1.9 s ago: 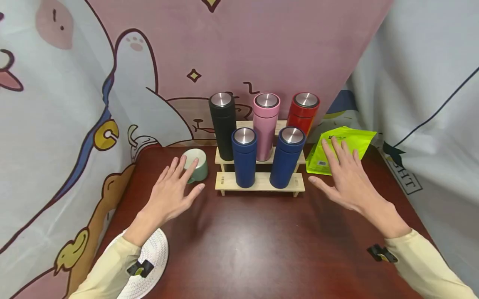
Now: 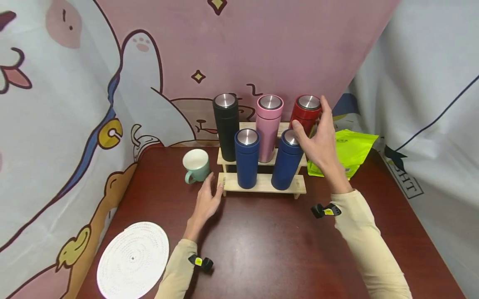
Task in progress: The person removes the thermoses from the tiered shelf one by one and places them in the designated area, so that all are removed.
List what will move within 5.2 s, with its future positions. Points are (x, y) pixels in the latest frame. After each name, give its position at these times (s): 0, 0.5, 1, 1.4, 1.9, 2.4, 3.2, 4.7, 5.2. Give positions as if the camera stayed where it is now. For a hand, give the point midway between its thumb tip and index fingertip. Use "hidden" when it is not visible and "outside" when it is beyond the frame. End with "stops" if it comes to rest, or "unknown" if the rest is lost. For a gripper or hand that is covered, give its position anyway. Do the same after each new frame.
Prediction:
red thermos: (303, 122) (303, 123) (307, 124) (319, 128) (337, 138) (350, 152) (382, 170) (401, 176) (403, 177)
right hand: (313, 109) (315, 106) (320, 109) (339, 108) (365, 116) (380, 132) (413, 152) (434, 160) (449, 133)

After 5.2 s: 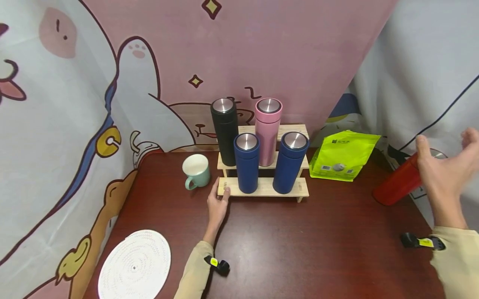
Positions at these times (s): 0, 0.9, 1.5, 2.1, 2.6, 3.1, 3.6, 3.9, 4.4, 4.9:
pink thermos: (267, 131) (267, 131) (267, 131) (267, 131) (267, 131) (268, 132) (274, 132) (281, 132) (297, 128) (318, 126)
right hand: (454, 132) (406, 93) (356, 76) (302, 82) (275, 102) (274, 109) (284, 109) (295, 108) (316, 102) (337, 99)

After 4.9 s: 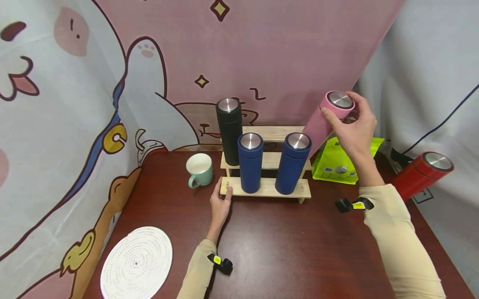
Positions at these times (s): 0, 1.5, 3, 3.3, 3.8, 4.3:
pink thermos: (322, 127) (372, 163) (373, 182) stops
right hand: (341, 100) (394, 138) (398, 159) (398, 144) (372, 121) (337, 111)

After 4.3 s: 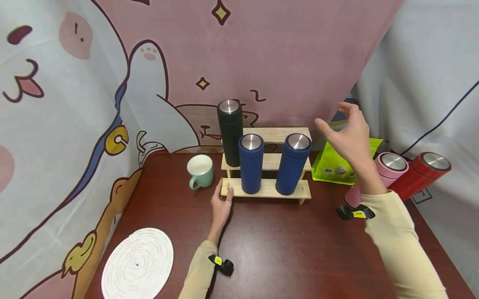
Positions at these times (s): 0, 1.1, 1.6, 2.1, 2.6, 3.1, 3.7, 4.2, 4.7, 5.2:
black thermos: (231, 133) (231, 133) (231, 133) (231, 133) (233, 133) (246, 130) (268, 130) (284, 130) (302, 128) (317, 135)
right hand: (336, 112) (263, 103) (240, 106) (233, 109) (238, 110) (254, 107) (275, 103) (295, 103) (313, 104) (330, 107)

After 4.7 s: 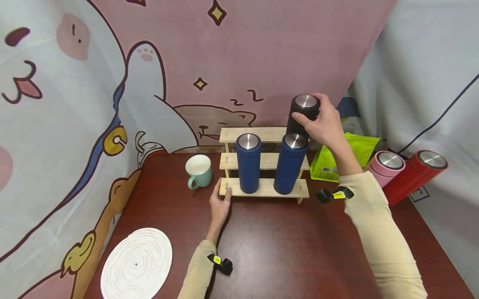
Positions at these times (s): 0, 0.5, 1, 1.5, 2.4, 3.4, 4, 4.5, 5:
black thermos: (299, 127) (314, 134) (323, 141) (339, 150) (337, 172) (335, 179) stops
right hand: (310, 103) (326, 106) (337, 112) (355, 122) (353, 151) (353, 158) (342, 142) (317, 140) (300, 143)

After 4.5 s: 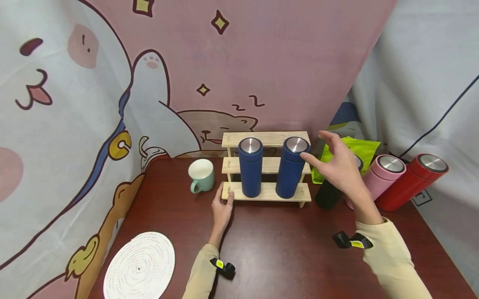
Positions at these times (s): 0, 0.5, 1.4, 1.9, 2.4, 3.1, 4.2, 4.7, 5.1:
blue thermos: (292, 168) (292, 168) (296, 170) (302, 174) (312, 180) (347, 202) (435, 212) stops
right hand: (318, 144) (301, 147) (306, 155) (318, 165) (336, 173) (370, 188) (474, 188) (466, 191) unknown

